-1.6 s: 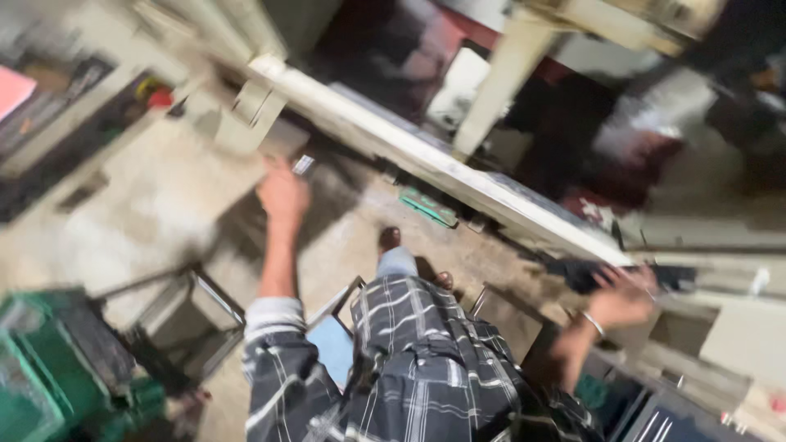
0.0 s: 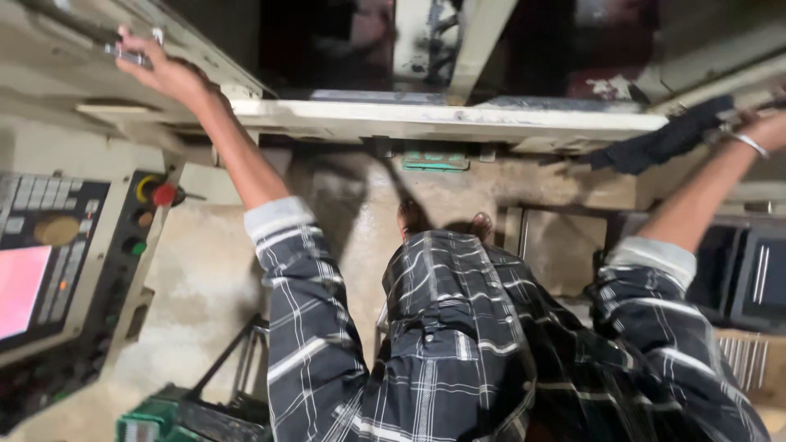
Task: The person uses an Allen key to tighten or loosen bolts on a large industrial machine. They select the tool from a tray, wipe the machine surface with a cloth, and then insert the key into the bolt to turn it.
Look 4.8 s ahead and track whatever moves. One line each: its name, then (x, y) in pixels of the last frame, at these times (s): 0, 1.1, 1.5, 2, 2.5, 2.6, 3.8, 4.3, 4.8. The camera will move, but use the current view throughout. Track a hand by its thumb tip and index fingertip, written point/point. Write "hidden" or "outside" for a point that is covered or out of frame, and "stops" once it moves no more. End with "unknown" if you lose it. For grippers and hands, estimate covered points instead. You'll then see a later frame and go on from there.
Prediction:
left sliding machine door: (123, 55) (351, 19) (267, 63) stops
right sliding machine door: hidden (639, 107) (521, 38) stops
shiny machined steel rod: (129, 55) (489, 91) (484, 211) (670, 266) (570, 319) (569, 324) (594, 355) (634, 297) (624, 293)
shiny machined steel rod: hidden (598, 98) (554, 191) (679, 275) (574, 323) (572, 327) (597, 364) (639, 307) (634, 292)
small metal snap gauge: hidden hidden hidden hidden hidden hidden hidden (636, 271) (619, 280)
left hand: (128, 34)/(119, 24) (509, 81)/(512, 63) (493, 175)/(498, 179) (559, 216)/(557, 217) (608, 242)/(601, 242) (626, 266)/(621, 258) (594, 282)/(606, 278) (640, 277)/(639, 275) (649, 279)/(634, 285)

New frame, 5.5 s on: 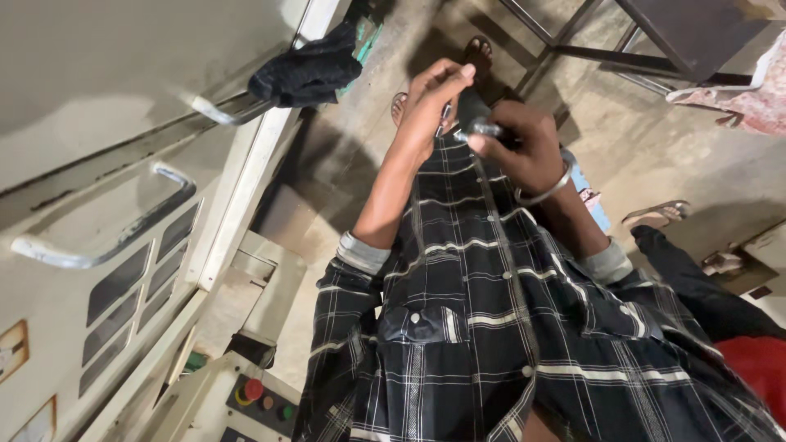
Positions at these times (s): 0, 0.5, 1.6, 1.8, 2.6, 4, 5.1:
shiny machined steel rod: (472, 133) (469, 123) (473, 120) (473, 114) (476, 167) (441, 110) (473, 105)
shiny machined steel rod: (486, 128) (478, 122) (490, 126) (492, 120) (489, 164) (463, 104) (497, 99)
small metal snap gauge: (445, 115) (449, 123) (449, 114) (450, 106) (413, 83) (438, 100) (442, 86)
left hand: (466, 69)/(466, 84) (474, 79)/(469, 93) (478, 70)/(474, 80) (480, 71)/(475, 78) (428, 55)/(430, 55) (461, 57)/(461, 67) (452, 43)/(452, 52)
right hand: (474, 143)/(487, 139) (461, 130)/(475, 123) (458, 131)/(471, 122) (456, 127)/(471, 118) (448, 136)/(475, 142) (445, 112)/(447, 112) (481, 109)/(483, 109)

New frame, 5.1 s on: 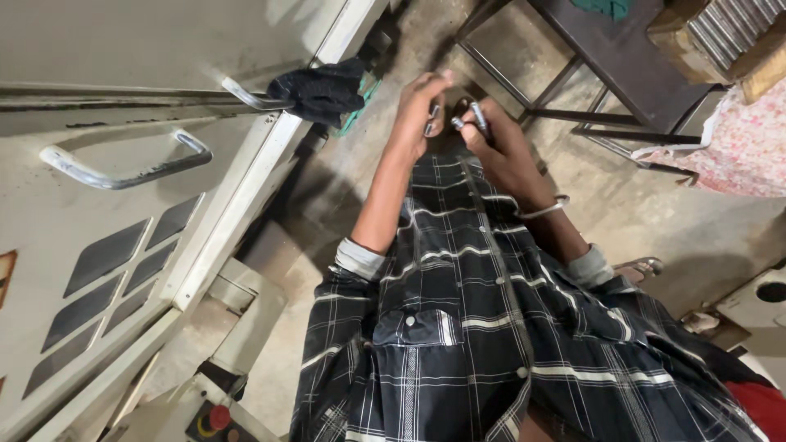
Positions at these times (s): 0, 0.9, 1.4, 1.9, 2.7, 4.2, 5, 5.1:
shiny machined steel rod: (459, 124) (458, 127) (578, 95) (637, 8) outside outside hidden hidden
shiny machined steel rod: (480, 119) (485, 121) (585, 99) (644, 12) outside outside hidden hidden
small metal snap gauge: (432, 119) (420, 98) (508, 49) outside stops
green cloth: (602, 6) (602, 6) (602, 6) (602, 6) outside outside outside outside
left hand: (440, 76)/(441, 84) (427, 63)/(425, 76) (497, 59)/(500, 50) (521, 34)/(518, 23) (498, 13)/outside outside (537, 14)/outside (535, 23)/outside
right hand: (466, 128)/(469, 128) (462, 120)/(462, 118) (574, 99)/(578, 78) (619, 20)/outside outside outside outside outside

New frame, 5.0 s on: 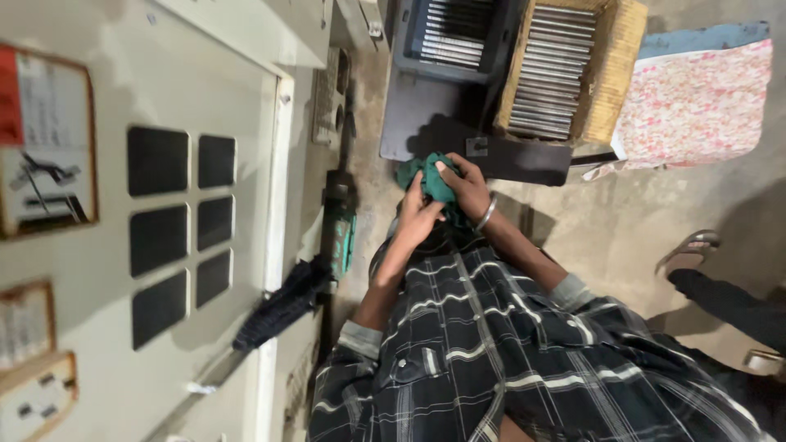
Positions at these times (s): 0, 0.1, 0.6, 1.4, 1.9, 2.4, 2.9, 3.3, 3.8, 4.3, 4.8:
left sliding machine door: (109, 422) (109, 422) (109, 422) (109, 422) (109, 422) (109, 422) (109, 422) (109, 422) outside (82, 432) (100, 428)
green cloth: (435, 182) (434, 190) (367, 255) (273, 413) (285, 336) (288, 198) (384, 145) (251, 389) stops
left hand: (447, 195)/(441, 166) (445, 212)/(440, 185) (333, 250)/(358, 230) (260, 417)/(260, 403) (290, 343)/(276, 331) (286, 290)/(264, 286) (273, 365)/(269, 365) (226, 416)/(228, 412) outside outside outside/(48, 435)
right hand: (443, 163)/(437, 165) (442, 170)/(433, 176) (359, 295)/(361, 239) (309, 360)/(298, 343) (305, 272)/(296, 279) (314, 179)/(322, 161) (319, 140)/(325, 131) (200, 325)/(196, 325) outside outside (110, 438)/outside

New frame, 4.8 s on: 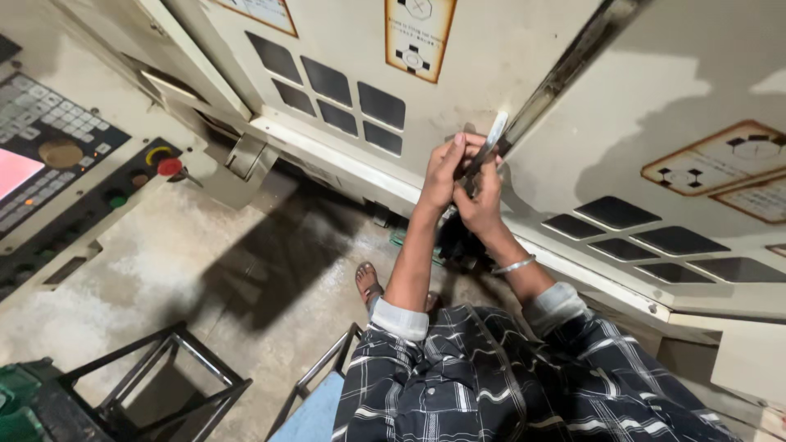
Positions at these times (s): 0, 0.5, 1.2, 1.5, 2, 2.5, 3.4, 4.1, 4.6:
left sliding machine door: (356, 61) (349, 94) (345, 118) (346, 118) (349, 113) (354, 112) (354, 46) (349, 43) (358, 51)
left hand: (459, 134)/(489, 147) (445, 134)/(473, 146) (431, 141)/(456, 148) (431, 139)/(455, 142) (431, 140)/(453, 141) (434, 138)/(454, 140) (460, 174)/(468, 167) (471, 194)/(481, 185) (473, 216)/(489, 204)
right hand: (455, 180)/(466, 147) (449, 181)/(463, 144) (440, 185)/(445, 151) (439, 179)/(439, 152) (434, 178)/(439, 150) (437, 181)/(438, 152) (445, 195)/(461, 168) (458, 205)/(472, 191) (472, 225)/(484, 210)

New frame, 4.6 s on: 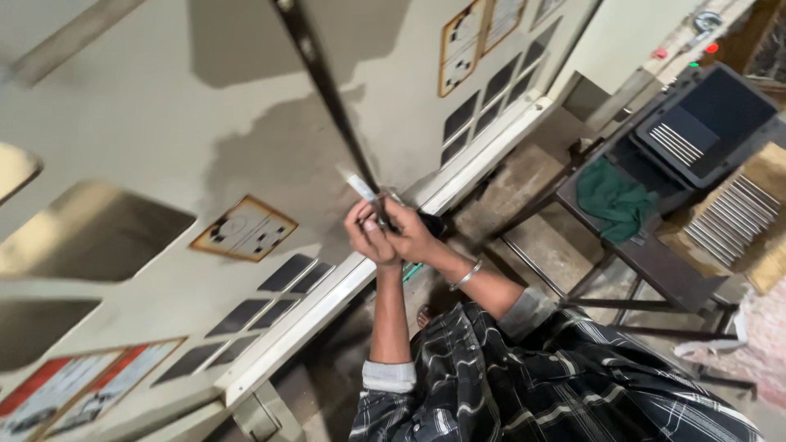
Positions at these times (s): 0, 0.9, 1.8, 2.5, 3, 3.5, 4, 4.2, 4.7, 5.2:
dull steel rod: hidden hidden hidden hidden (711, 178) (690, 188) (728, 221) (721, 225) (726, 217) outside
dull steel rod: hidden hidden hidden hidden hidden (663, 198) (699, 200) (707, 195) (729, 192) (730, 177)
left hand: (367, 221)/(363, 203) (588, 225)/(587, 227) (658, 205)/(676, 197) (630, 215)/(644, 213) (633, 209)/(646, 206) (666, 209)/(669, 201) (668, 204)/(677, 199) (693, 200)/(697, 193) (732, 196)/(734, 188) (734, 181)/(738, 176)
right hand: (373, 227)/(365, 212) (645, 230)/(649, 217) (704, 198)/(718, 193) (678, 167)/(698, 160) (676, 168)/(691, 151) (711, 164)/(712, 163) (758, 221)/(762, 221) (750, 226)/(747, 221) (740, 215)/(732, 206) (784, 218)/outside

